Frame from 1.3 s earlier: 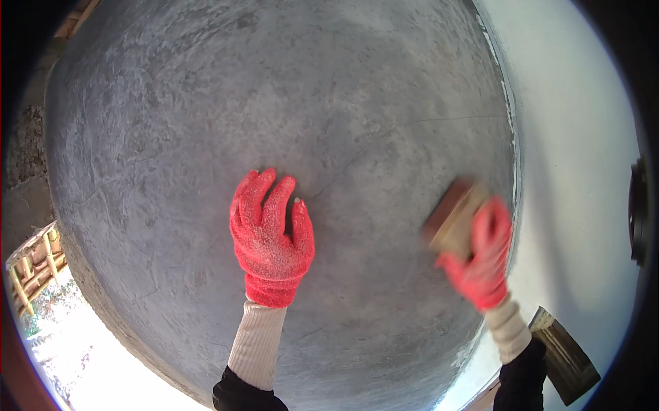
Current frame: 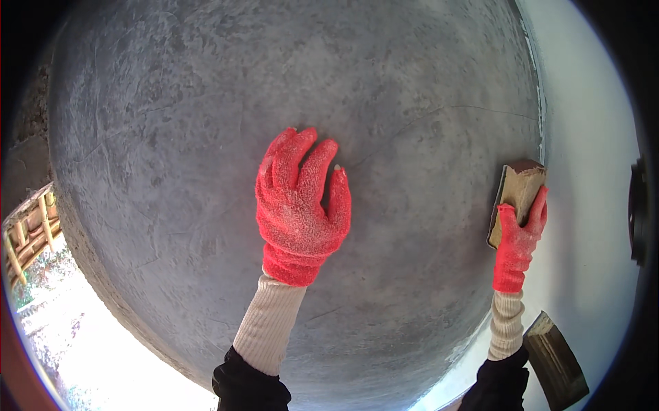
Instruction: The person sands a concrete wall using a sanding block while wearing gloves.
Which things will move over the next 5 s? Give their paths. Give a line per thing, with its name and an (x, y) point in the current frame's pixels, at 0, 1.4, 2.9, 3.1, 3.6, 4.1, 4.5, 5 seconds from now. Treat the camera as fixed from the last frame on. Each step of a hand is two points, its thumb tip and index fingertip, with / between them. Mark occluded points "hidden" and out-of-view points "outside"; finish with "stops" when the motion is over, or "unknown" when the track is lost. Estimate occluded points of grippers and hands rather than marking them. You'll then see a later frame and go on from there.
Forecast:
wooden sanding block: (516, 199) (405, 292) (478, 218) (500, 200) (515, 209) (490, 226) (380, 323) (391, 297)
right hand: (490, 212)/(536, 189) (406, 304)/(433, 284) (464, 243)/(501, 215) (474, 225)/(516, 201) (488, 226)/(534, 200) (472, 251)/(510, 224) (381, 329)/(396, 316) (397, 309)/(414, 292)

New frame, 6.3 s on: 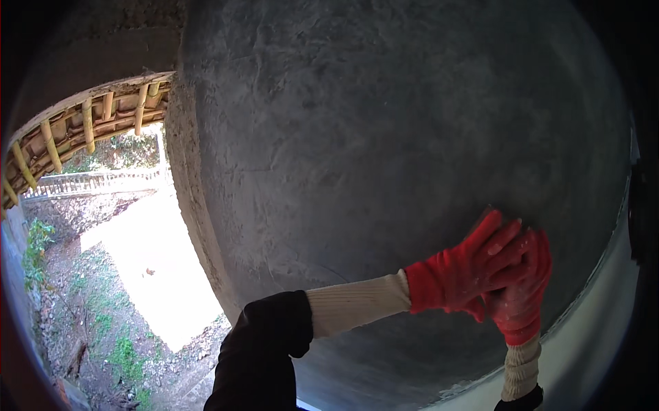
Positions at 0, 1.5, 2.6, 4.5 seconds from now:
wooden sanding block: (494, 245) (235, 220) (284, 232) (286, 243)
left hand: (495, 286)/(533, 249) (266, 218)/(219, 213) (305, 248)/(254, 230) (310, 255)/(258, 237)
right hand: (493, 261)/(520, 229) (493, 209)/(511, 167) (516, 141)/(512, 102) (488, 152)/(481, 117)

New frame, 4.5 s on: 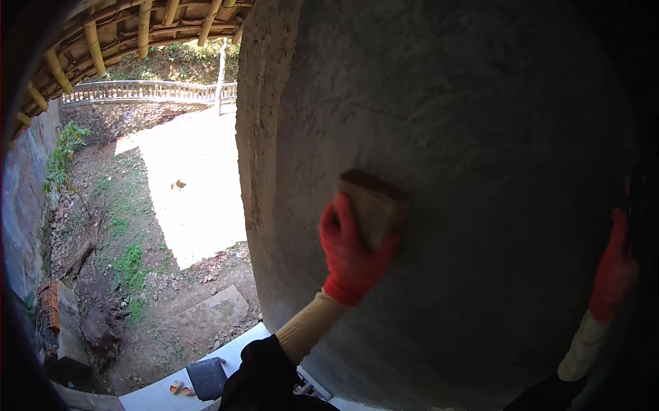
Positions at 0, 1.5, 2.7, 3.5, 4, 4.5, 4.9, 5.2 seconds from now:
wooden sanding block: (372, 209) (290, 184) (281, 184) (393, 249) (395, 253) (379, 245) (299, 178) (332, 180)
left hand: (392, 232)/(340, 191) (309, 184)/(262, 171) (298, 184)/(254, 172) (391, 273)/(358, 223) (394, 279)/(375, 230) (388, 274)/(360, 227) (324, 187)/(273, 165) (350, 201)/(302, 161)
right hand: (612, 216)/(622, 180) (558, 223)/(557, 179) (557, 225)/(544, 179) (568, 230)/(552, 184) (553, 225)/(550, 185) (553, 226)/(549, 184) (553, 220)/(548, 182) (558, 229)/(556, 187)

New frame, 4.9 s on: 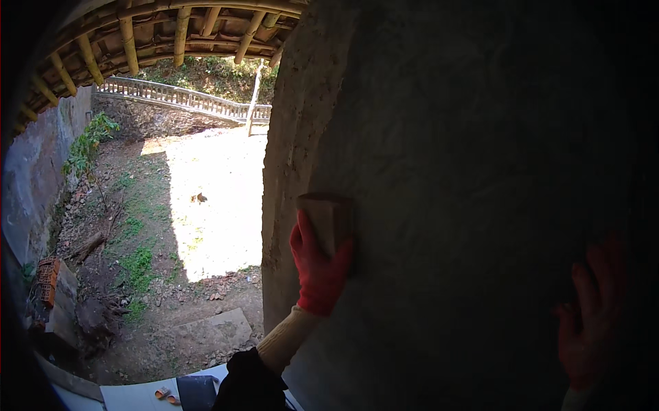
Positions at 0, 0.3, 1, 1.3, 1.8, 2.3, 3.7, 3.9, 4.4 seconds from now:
wooden sanding block: (326, 228) (362, 236) (313, 194) (391, 265) (401, 276) (438, 260) hidden hidden hidden
left hand: (352, 241)/(300, 209) (378, 260)/(333, 212) (340, 201)/(289, 170) (390, 294)/(377, 237) (387, 302)/(401, 255) (414, 287)/(446, 234) (543, 240)/(545, 178) (559, 266)/(583, 218) unknown
right hand: (579, 298)/(583, 262) (583, 307)/(590, 267) (566, 317)/(577, 272) (558, 316)/(576, 269) (543, 311)/(563, 265) (540, 303)/(559, 259) unknown

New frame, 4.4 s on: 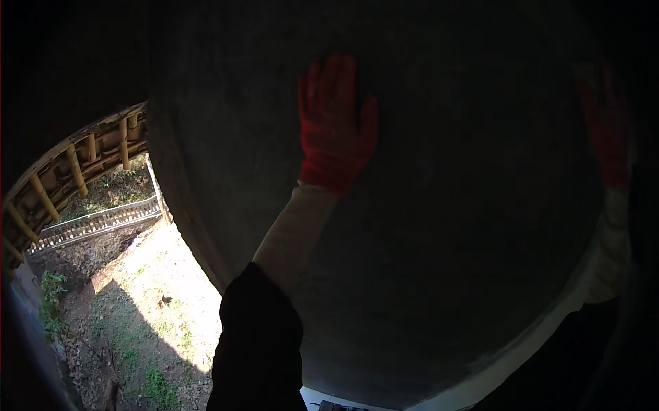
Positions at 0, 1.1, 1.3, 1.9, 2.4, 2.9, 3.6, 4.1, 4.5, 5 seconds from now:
wooden sanding block: hidden (553, 92) (580, 88) (592, 79) (545, 78) (471, 217) (447, 237) (432, 211) (586, 100) (476, 140)
left hand: (371, 98)/(349, 58) (359, 90)/(343, 49) unknown

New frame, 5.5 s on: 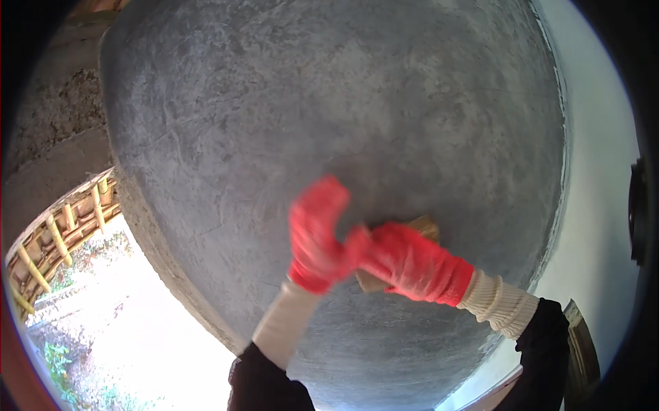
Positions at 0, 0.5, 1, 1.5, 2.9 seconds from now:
wooden sanding block: (396, 253) (394, 212) (384, 242) (380, 242) (261, 292)
left hand: (361, 218)/(355, 196) (373, 231)/(365, 186) (383, 260)/(357, 224) (376, 256)/(332, 230) (287, 278)/(242, 296)
right hand: (385, 273)/(352, 253) (435, 191)/(439, 125) (471, 102)/(465, 69) (518, 151)/(507, 124) (534, 135)/(530, 108)

